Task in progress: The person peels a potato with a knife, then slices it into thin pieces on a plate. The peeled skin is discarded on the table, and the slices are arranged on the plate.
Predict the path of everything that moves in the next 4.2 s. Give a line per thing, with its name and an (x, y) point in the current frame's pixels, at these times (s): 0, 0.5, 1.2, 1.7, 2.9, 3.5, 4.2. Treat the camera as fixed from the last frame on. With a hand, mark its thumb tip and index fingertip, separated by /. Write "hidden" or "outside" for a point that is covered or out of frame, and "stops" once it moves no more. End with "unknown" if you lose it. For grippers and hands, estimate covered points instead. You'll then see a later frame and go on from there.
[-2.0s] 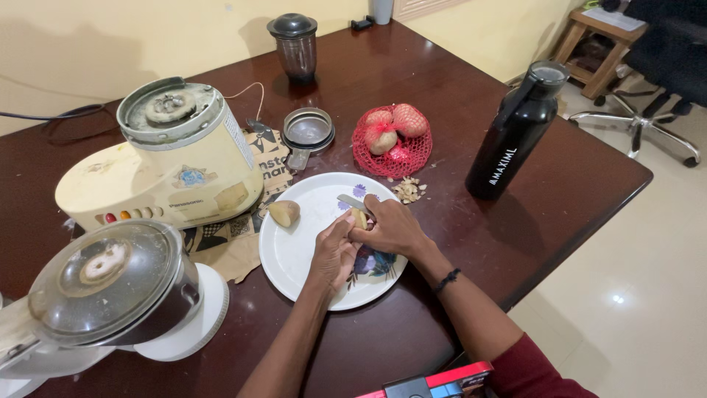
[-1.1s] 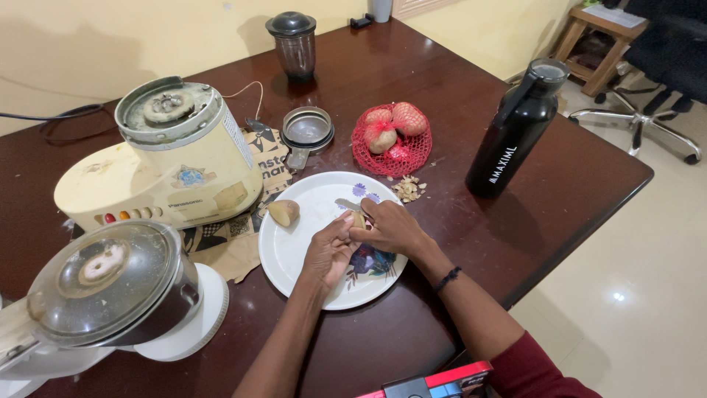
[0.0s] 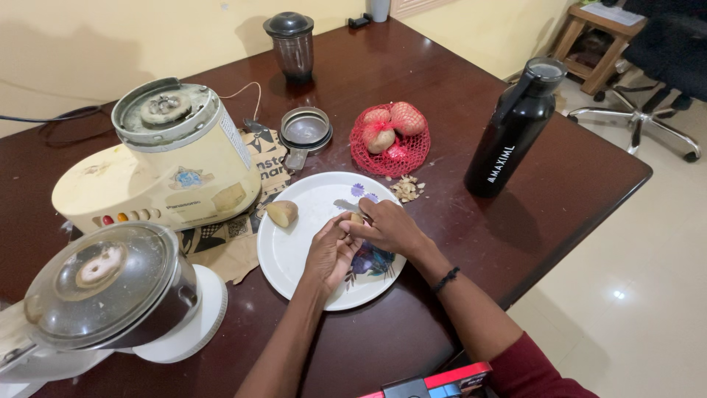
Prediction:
small knife with blue handle: (355, 208) (356, 206) (415, 179) (395, 179) (357, 208) stops
right hand: (347, 226)/(371, 222) (343, 234)/(369, 214) (408, 185)/(417, 179) (385, 185)/(400, 187) (347, 239)/(370, 220) (344, 232)/(372, 219) (341, 233)/(371, 215)

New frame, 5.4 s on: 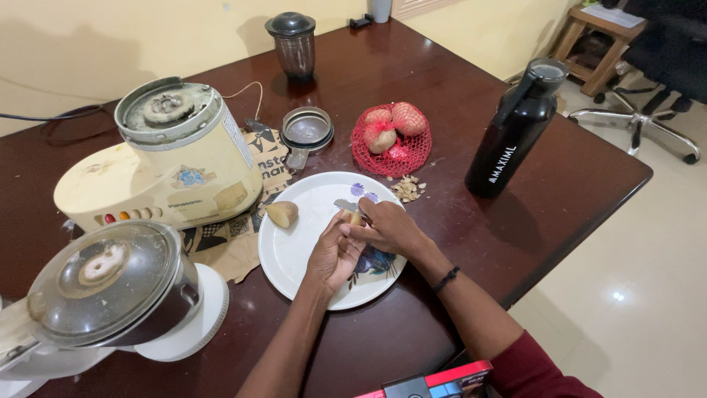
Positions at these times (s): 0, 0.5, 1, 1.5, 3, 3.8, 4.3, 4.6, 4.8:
small knife with blue handle: (355, 208) (353, 209) (350, 211) (398, 171) (355, 209) (352, 212) stops
left hand: (346, 219)/(350, 208) (346, 218)/(349, 209) (341, 216)/(342, 214) (340, 214)/(344, 209) (344, 219)/(350, 213) (344, 218)/(346, 217) (343, 217)/(342, 225) stops
right hand: (345, 231)/(370, 221) (346, 229)/(367, 220) (343, 225)/(368, 219) (403, 173)/(408, 185) (343, 243)/(370, 221) (341, 237)/(368, 222) (341, 235)/(368, 225) stops

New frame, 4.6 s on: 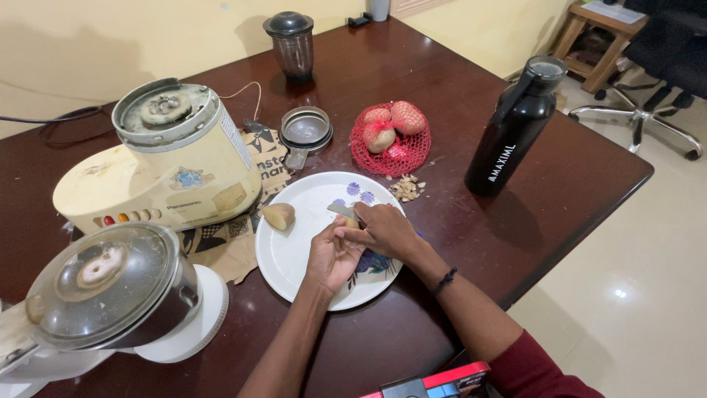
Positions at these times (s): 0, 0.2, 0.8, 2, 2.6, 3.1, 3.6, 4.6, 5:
small knife with blue handle: (348, 212) (349, 215) (397, 167) (409, 176) (353, 209) stops
left hand: (340, 217)/(340, 224) (344, 224)/(338, 226) (336, 217)/(347, 213) (338, 217)/(352, 206) (343, 222)/(351, 210) stops
right hand: (340, 234)/(364, 224) (339, 231)/(365, 225) (403, 171)/(405, 181) (394, 183)/(410, 187) (340, 239)/(362, 212) (338, 241)/(362, 216) (338, 235)/(364, 218) (339, 230)/(363, 220) (338, 228)/(362, 220)

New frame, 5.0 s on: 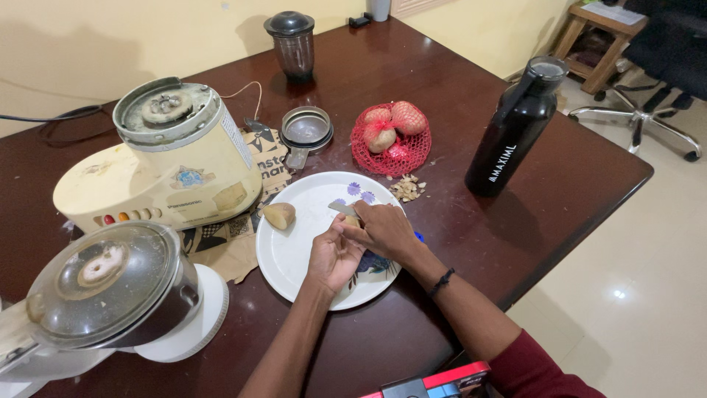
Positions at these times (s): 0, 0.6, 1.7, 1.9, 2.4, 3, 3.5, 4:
small knife with blue handle: (349, 210) (350, 208) (418, 176) (397, 172) (356, 211) (351, 213) stops
right hand: (339, 229)/(362, 221) (343, 226)/(366, 218) (408, 183)/(418, 178) (395, 175)/(401, 180) (345, 245)/(369, 217) (339, 242)/(362, 216) (340, 236)/(368, 223) (341, 238)/(358, 218)

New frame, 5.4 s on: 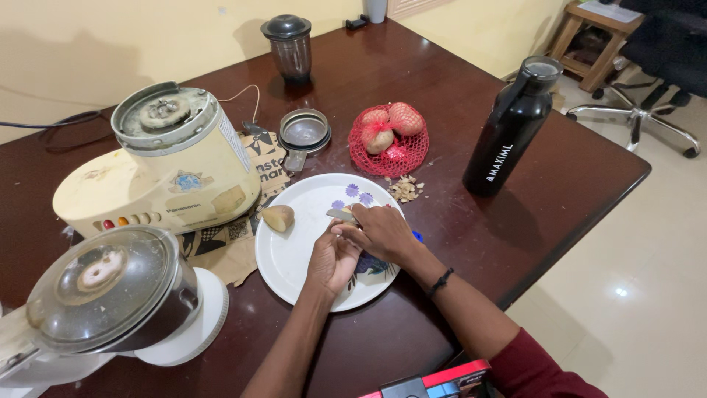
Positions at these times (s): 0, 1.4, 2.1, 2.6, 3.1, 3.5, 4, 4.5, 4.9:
small knife with blue handle: (347, 217) (397, 176) (354, 208) (353, 209) (351, 210) (352, 210) (352, 210) (353, 212) (374, 183)
left hand: (341, 222)/(338, 219) (337, 218)/(349, 210) (344, 224)/(346, 213) (344, 229)/(346, 209) stops
right hand: (337, 230)/(362, 223) (384, 183)/(402, 187) (342, 241)/(366, 210) (341, 236)/(367, 219) (340, 231)/(368, 223) (341, 229)/(369, 222) (340, 230)/(367, 226) (343, 219)/(368, 223) (375, 198)/(370, 181)

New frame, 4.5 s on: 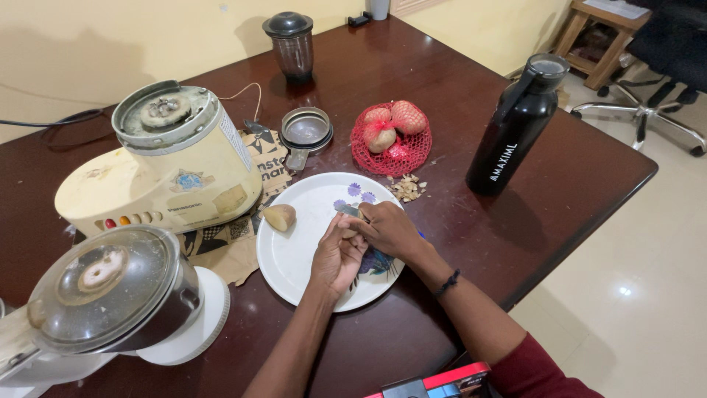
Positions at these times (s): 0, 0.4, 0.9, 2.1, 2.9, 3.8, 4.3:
small knife with blue handle: (355, 212) (375, 183) (411, 178) (356, 213) stops
right hand: (344, 219)/(370, 223) (377, 198)/(371, 181) (407, 186)/(413, 182) (342, 234)/(367, 218) (340, 237)/(370, 221) (342, 227)/(368, 216) (341, 226)/(368, 220)

